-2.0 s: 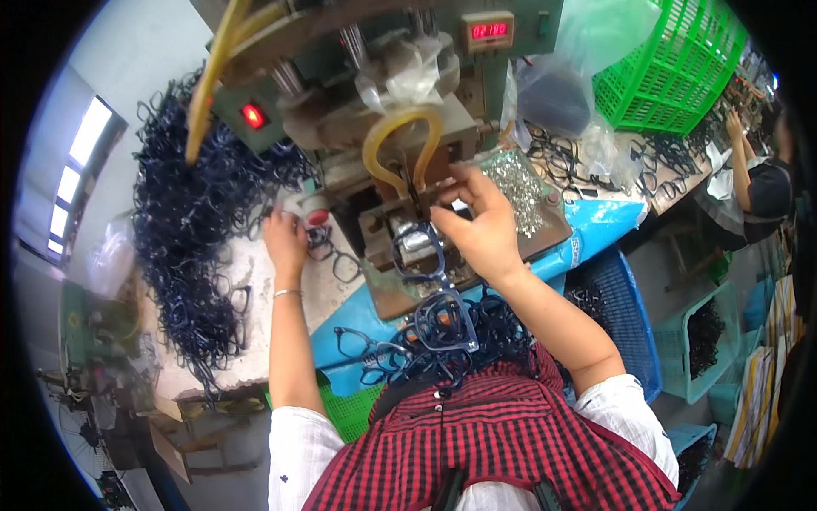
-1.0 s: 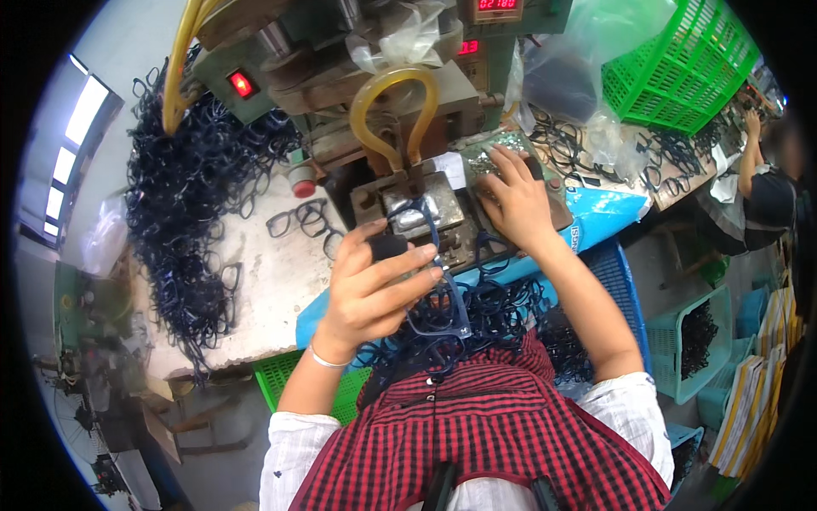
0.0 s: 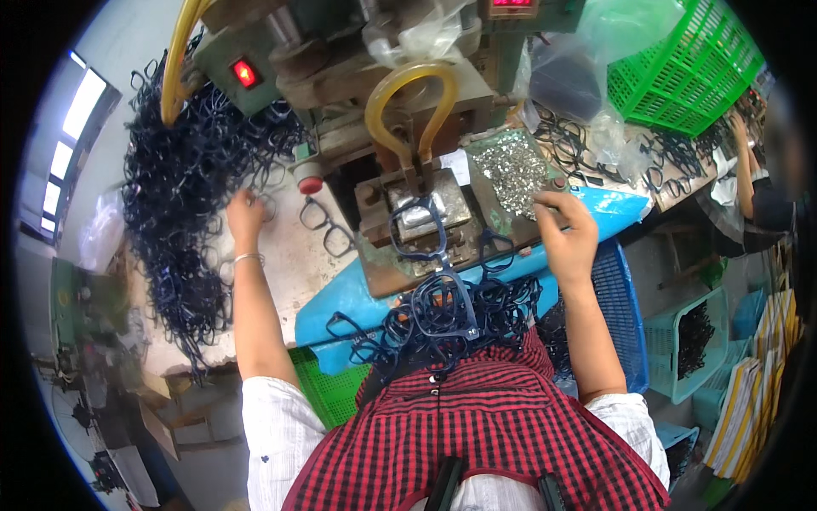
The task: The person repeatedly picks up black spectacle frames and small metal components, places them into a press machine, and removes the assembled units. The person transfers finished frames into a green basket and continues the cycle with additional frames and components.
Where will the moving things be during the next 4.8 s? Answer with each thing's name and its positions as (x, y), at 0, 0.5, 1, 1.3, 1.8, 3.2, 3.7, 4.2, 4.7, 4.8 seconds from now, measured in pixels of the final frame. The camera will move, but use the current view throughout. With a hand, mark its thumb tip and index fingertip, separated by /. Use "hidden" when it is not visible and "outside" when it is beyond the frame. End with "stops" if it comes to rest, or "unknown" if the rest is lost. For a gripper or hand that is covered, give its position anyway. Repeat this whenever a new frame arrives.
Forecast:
dark spectacle frame: (255, 199) (268, 250) (430, 269) (437, 259) (445, 269) (445, 269) hidden hidden hidden hidden
dark spectacle frame: (280, 199) (280, 199) (280, 199) (280, 199) (280, 199) (255, 173) (438, 260) stops
dark spectacle frame: (325, 227) (325, 227) (325, 227) (325, 227) (325, 227) (325, 227) (325, 227) (325, 227) (320, 256) (248, 249)
left hand: (259, 199)/(251, 196) (270, 237)/(276, 240) (470, 352)/(433, 335) (483, 320)/(444, 312) (238, 324)/(238, 304) (236, 193)/(239, 168) (429, 286)/(442, 271) (326, 323)/(325, 306) (311, 257)/(309, 236) (262, 271)/(251, 248)
right hand: (539, 210)/(539, 198) (441, 190)/(456, 143) (458, 203)/(453, 153) (515, 190)/(517, 175) (514, 185)/(520, 179) (426, 194)/(441, 141) (517, 193)/(518, 181) (520, 166)/(522, 158) (558, 199)/(555, 189) (569, 209)/(567, 201)

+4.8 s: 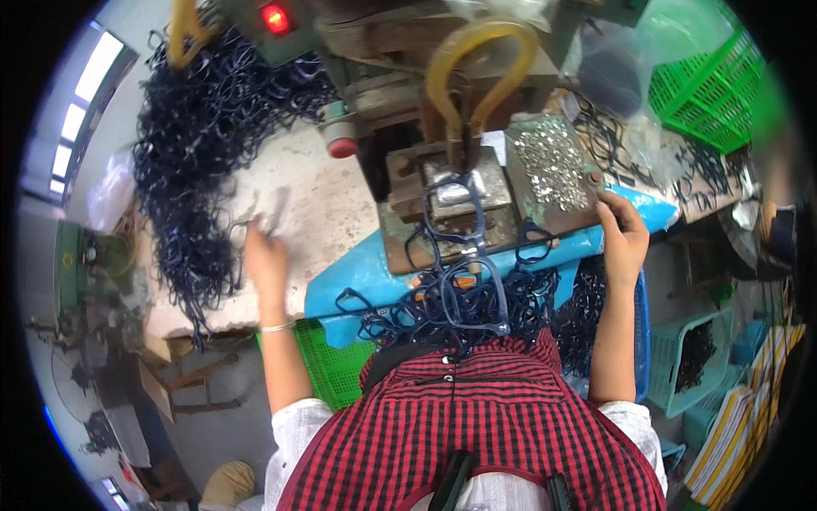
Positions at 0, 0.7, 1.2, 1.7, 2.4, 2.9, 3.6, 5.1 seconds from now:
dark spectacle frame: (258, 217) (281, 203) (302, 169) (463, 248) (461, 248) (461, 248) hidden hidden
dark spectacle frame: hidden hidden hidden (343, 164) (330, 162) (312, 181) (267, 150) hidden
left hand: (271, 240)/(261, 216) (261, 214)/(267, 192) (317, 193)/(312, 158) (451, 273)/(471, 258) (330, 160)/(331, 145) (305, 177)/(313, 183) (276, 173)/(279, 144) (377, 410)/(400, 379)
right hand: (599, 204)/(598, 195) (490, 156)/(489, 141) (464, 191)/(482, 121) (541, 177)/(544, 167) (541, 149)/(543, 140) (546, 171)/(544, 164) (463, 169)/(481, 111) (573, 169)/(574, 153)

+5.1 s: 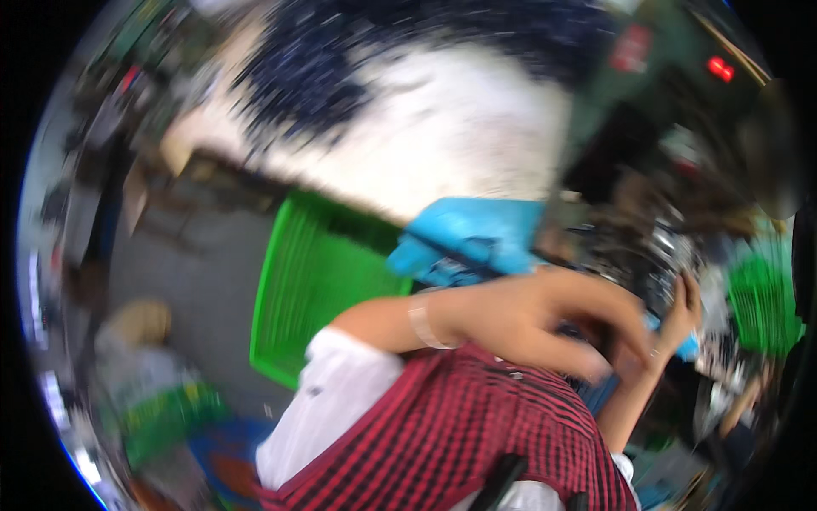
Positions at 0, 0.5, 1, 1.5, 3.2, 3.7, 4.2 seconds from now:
bunch of dark spectacle frames: hidden hidden hidden (329, 223) (329, 223) (363, 237) (342, 245)
left hand: (595, 382)/(641, 362) (519, 149)/(525, 144) (692, 180)/(704, 164) (356, 282)/(348, 276) (371, 260)/(367, 255) (407, 248)/(405, 249) (389, 253)/(396, 257)
right hand: (677, 282)/(683, 272) (668, 235)/(690, 216) (672, 259)/(692, 226) (352, 167)/(323, 135) (297, 150)/(267, 116) (296, 153)/(266, 120) (297, 161)/(279, 121)

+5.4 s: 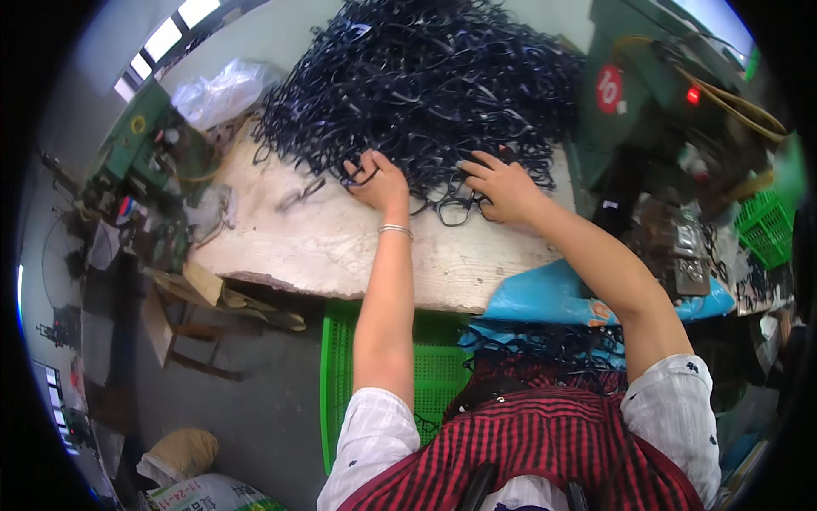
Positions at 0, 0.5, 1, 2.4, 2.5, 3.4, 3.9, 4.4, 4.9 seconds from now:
dark spectacle frame: hidden hidden hidden (329, 225) (366, 234) (707, 165) (683, 282) stops
left hand: (375, 154)/(370, 152) (397, 150)/(390, 154) (685, 259)/(685, 283) (330, 223)/(326, 217) (357, 228)/(351, 222) (697, 178)/(694, 158) (663, 296)/(679, 287) (660, 299)/(681, 286) (474, 231)/(471, 220)
right hand: (486, 201)/(471, 185) (639, 309)/(641, 294) (691, 262)/(695, 257) (691, 254)/(694, 249) (697, 262)/(699, 257) (689, 230)/(694, 200) (688, 274)/(695, 267) (674, 240)/(677, 227) (693, 234)/(692, 226)

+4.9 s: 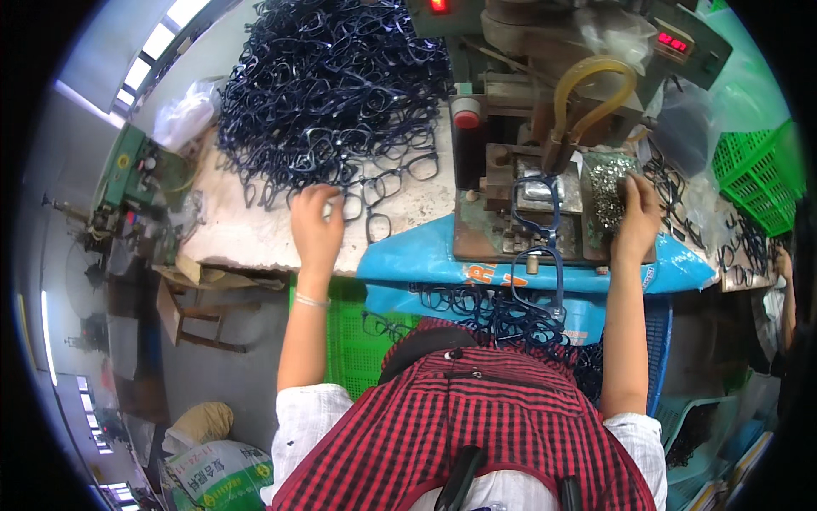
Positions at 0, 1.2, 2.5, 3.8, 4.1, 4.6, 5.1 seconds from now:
dark spectacle frame: (332, 204) (401, 82) (530, 246) hidden hidden hidden hidden
dark spectacle frame: hidden hidden (371, 148) (464, 162) (545, 240) (545, 248) (545, 248)
left hand: (339, 202)/(336, 193) (416, 112)/(423, 91) (397, 165)/(387, 149) (455, 141)/(477, 159) (549, 225)/(551, 248) (445, 242)/(449, 238) (359, 196)/(349, 193)
right hand: (630, 184)/(631, 175) (553, 173)/(574, 139) (609, 188)/(613, 180) (568, 208)/(582, 153) (611, 211)/(619, 201) (613, 203)/(623, 189) (622, 202)/(625, 195)

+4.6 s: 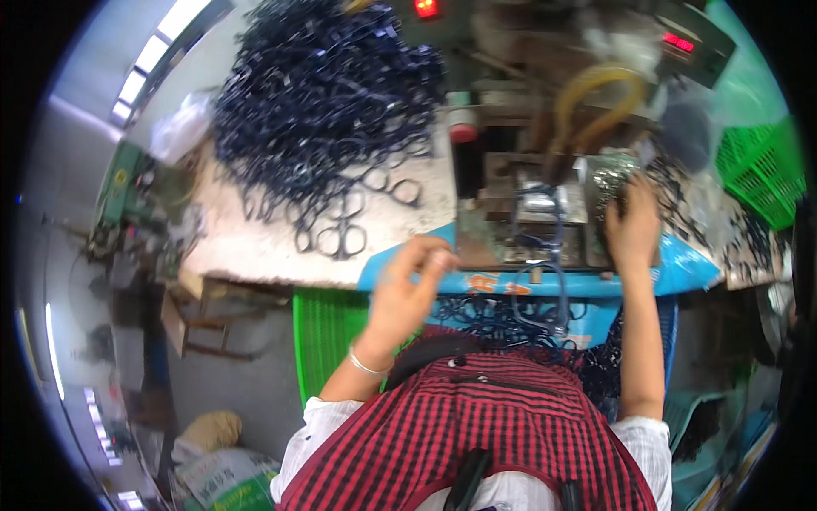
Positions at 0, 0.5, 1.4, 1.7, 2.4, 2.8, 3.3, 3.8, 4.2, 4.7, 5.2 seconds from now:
dark spectacle frame: (350, 224) (340, 223) (401, 132) (432, 149) (546, 258) (540, 259) (540, 259) (540, 259) hidden hidden hidden
dark spectacle frame: (391, 185) (391, 185) (391, 185) (391, 185) (391, 185) (391, 185) (384, 184) (394, 160) (469, 237) (420, 169) (429, 126)
left hand: (442, 255)/(446, 250) (354, 207)/(344, 204) (399, 156)/(397, 124) (438, 177)/(442, 146) (504, 282)/(521, 267) (373, 166)/(360, 166) (380, 176)/(382, 170) (373, 170)/(381, 152) (456, 241)/(462, 205) (400, 181)/(407, 163) (404, 139)/(408, 123)
right hand: (612, 202)/(622, 187) (622, 202)/(624, 194) (548, 181)/(573, 137) (551, 199)/(571, 144) (618, 187)/(620, 176) (619, 187)/(622, 179) (606, 216)/(612, 198) (556, 182)/(578, 142) (544, 182)/(569, 141) (559, 181)/(559, 167) (553, 182)/(564, 159)

